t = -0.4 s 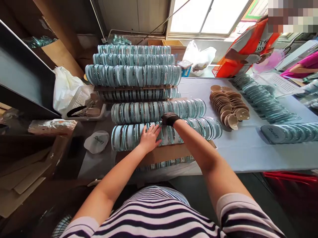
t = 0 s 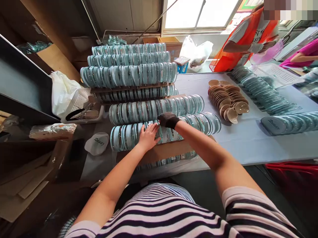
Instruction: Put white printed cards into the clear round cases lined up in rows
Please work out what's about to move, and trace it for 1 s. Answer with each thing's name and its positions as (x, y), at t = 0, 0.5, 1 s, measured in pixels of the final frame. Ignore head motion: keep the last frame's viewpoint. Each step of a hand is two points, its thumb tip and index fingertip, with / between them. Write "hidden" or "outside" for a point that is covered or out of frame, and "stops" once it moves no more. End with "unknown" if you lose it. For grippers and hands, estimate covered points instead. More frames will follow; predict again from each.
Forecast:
left hand: (159, 137)/(159, 126) (159, 138)/(159, 128) (170, 136)/(169, 125)
right hand: (160, 122)/(161, 122) (166, 144)/(166, 145) (167, 118)/(169, 118)

